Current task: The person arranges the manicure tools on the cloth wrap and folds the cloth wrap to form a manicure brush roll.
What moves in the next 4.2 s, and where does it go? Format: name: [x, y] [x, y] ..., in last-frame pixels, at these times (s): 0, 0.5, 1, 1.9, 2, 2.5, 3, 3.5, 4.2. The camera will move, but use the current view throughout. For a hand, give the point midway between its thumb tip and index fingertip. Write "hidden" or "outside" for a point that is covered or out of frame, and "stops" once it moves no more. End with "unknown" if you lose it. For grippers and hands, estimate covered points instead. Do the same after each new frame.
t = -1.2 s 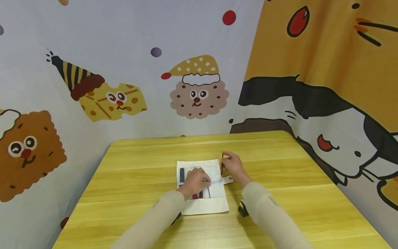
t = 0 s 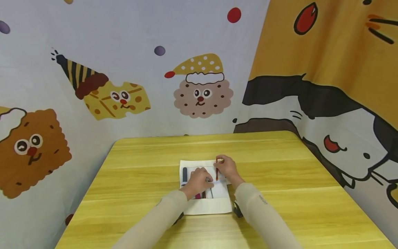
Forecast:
thin red manicure brush: [217, 171] [216, 178] [217, 186] [217, 189] [217, 189] [216, 189] [216, 176] [213, 173] [213, 174]
left hand: [215, 185] [215, 185] [214, 185] [195, 165] [190, 162] [184, 162] [173, 176] [171, 183] [178, 176]
right hand: [216, 162] [216, 168] [217, 175] [233, 174] [235, 175] [233, 178] [222, 159] [224, 158] [233, 180]

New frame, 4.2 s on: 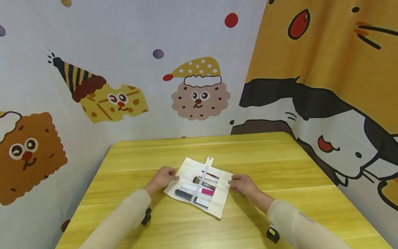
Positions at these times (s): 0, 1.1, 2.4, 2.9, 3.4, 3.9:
white cloth brush wrap: [200, 187] [196, 180] [195, 172] [195, 171] [195, 172] [197, 180]
thin red manicure brush: [211, 175] [200, 167] [201, 166] [201, 167] [201, 168] hidden
left hand: [177, 178] [172, 193] [168, 177] [181, 180] [179, 178] [178, 175]
right hand: [232, 181] [216, 182] [218, 166] [216, 165] [214, 175] [218, 171]

